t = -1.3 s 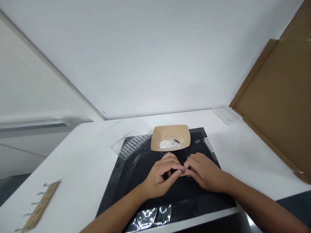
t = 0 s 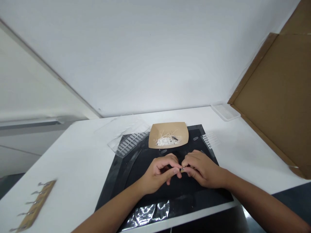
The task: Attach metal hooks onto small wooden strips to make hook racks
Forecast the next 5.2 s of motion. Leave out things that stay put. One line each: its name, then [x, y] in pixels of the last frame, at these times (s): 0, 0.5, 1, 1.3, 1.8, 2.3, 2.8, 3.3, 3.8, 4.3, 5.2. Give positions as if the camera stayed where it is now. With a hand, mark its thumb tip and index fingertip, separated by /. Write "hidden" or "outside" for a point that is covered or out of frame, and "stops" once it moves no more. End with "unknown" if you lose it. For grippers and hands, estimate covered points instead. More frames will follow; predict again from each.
left hand: [178, 170]/[183, 169] [179, 171]/[181, 173] [176, 164]/[174, 168] [171, 158]/[170, 164] [168, 157]/[167, 171] [159, 142]/[157, 146] [156, 139]/[153, 143] [152, 137]/[152, 142] [154, 138]/[157, 136] [175, 170]/[176, 162] [179, 174]/[177, 167]
right hand: [184, 169]/[186, 174] [183, 173]/[183, 173] [185, 171]/[183, 172] [186, 168]/[185, 170] [185, 168]/[184, 169] [188, 164]/[186, 165] [189, 158]/[187, 158] [186, 159]/[188, 162] [187, 162]/[188, 163] [186, 162]/[187, 163] [184, 171]/[184, 170]

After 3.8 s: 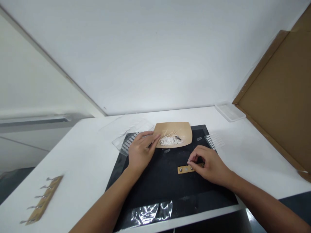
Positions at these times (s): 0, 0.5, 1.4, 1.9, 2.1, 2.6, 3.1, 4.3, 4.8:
left hand: [158, 137]/[160, 135] [178, 170]/[180, 162] [182, 173]/[180, 167] stops
right hand: [191, 162]/[192, 164] [190, 163]/[191, 163] [188, 171]/[188, 170] [188, 169]/[188, 168] [188, 169]/[188, 168] [191, 170]/[194, 166] [194, 171]/[195, 165] [193, 165]/[197, 168] [194, 165]/[193, 166]

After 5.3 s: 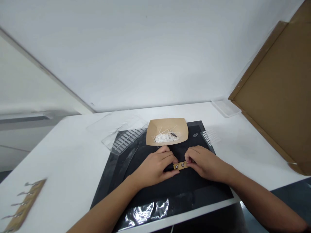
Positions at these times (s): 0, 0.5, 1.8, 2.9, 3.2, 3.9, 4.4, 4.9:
left hand: [178, 170]/[177, 165] [178, 171]/[177, 166] [179, 170]/[179, 164] [180, 173]/[185, 170] [181, 173]/[185, 169] [180, 170]/[183, 168] [181, 169]/[183, 167] [182, 173]/[185, 171]
right hand: [190, 163]/[189, 165] [188, 163]/[189, 164] [188, 165]/[190, 167] [183, 169]/[187, 173] [183, 168]/[187, 170] [184, 165]/[188, 167] [186, 164]/[190, 170] [187, 174]/[196, 171]

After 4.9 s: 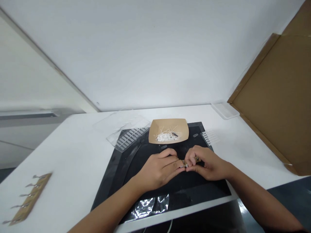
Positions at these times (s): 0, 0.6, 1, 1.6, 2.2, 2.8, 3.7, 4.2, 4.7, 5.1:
left hand: [182, 168]/[186, 166] [179, 165]/[185, 161] [178, 164]/[184, 161] [176, 159]/[183, 154] [177, 160]/[181, 158] [184, 172]/[182, 157] [180, 168]/[178, 163] [181, 168]/[179, 163] [182, 171]/[179, 166] [182, 174]/[177, 165]
right hand: [187, 169]/[196, 167] [194, 156]/[197, 156] [194, 150]/[194, 147] [188, 137]/[187, 136] [181, 160]/[181, 158] [189, 157]/[188, 157] [189, 163]/[189, 164] [202, 133]/[201, 135] [201, 151]/[203, 144] [202, 152]/[201, 150]

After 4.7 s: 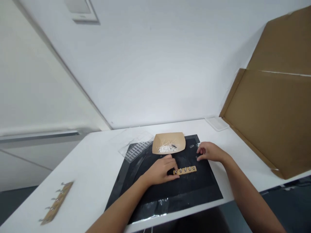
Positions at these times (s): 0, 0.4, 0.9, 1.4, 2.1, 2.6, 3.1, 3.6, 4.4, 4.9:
black nail file: hidden [133, 169] [135, 168] [131, 176] [162, 132] [170, 139] [166, 140] stops
small clear nail tip: [197, 156] [196, 158] [193, 154] [192, 147] [192, 145] [181, 141] [171, 135] [168, 136] stops
left hand: [180, 176]/[177, 173] [180, 180]/[176, 172] [136, 168]/[130, 167] [131, 177]/[128, 177] [157, 140]/[156, 138] [166, 146]/[168, 145] [165, 145]/[168, 146] [165, 145]/[167, 150] stops
right hand: [197, 160]/[199, 154] [198, 160]/[197, 159] [195, 157]/[196, 160] [196, 148]/[194, 150] [195, 146]/[194, 149] [182, 141]/[183, 145] [173, 135]/[174, 138] [172, 137]/[172, 140] [169, 137]/[170, 141] [169, 136]/[171, 140]

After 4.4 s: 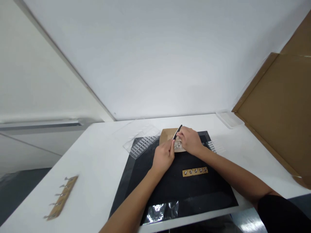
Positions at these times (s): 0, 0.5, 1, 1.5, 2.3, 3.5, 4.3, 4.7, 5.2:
black nail file: [176, 135] [176, 136] [175, 135] [173, 134] [172, 135] [173, 136] [176, 140] [157, 141] [132, 170]
small clear nail tip: [178, 134] [178, 134] [178, 133] [176, 132] [173, 138] [174, 137] [179, 131] [195, 145] [201, 150]
left hand: [174, 143]/[175, 148] [174, 143]/[176, 148] [173, 143]/[175, 148] [172, 142]/[173, 149] [171, 142]/[171, 151] [172, 143]/[173, 149] [175, 145]/[176, 146] [154, 151]/[154, 145] [127, 181]/[128, 172]
right hand: [178, 135]/[179, 139] [179, 133]/[180, 138] [178, 133]/[180, 138] [177, 134]/[178, 139] [175, 134]/[177, 139] [177, 133]/[178, 138] [181, 130]/[182, 136] [196, 144]/[197, 147] [203, 150]/[205, 153]

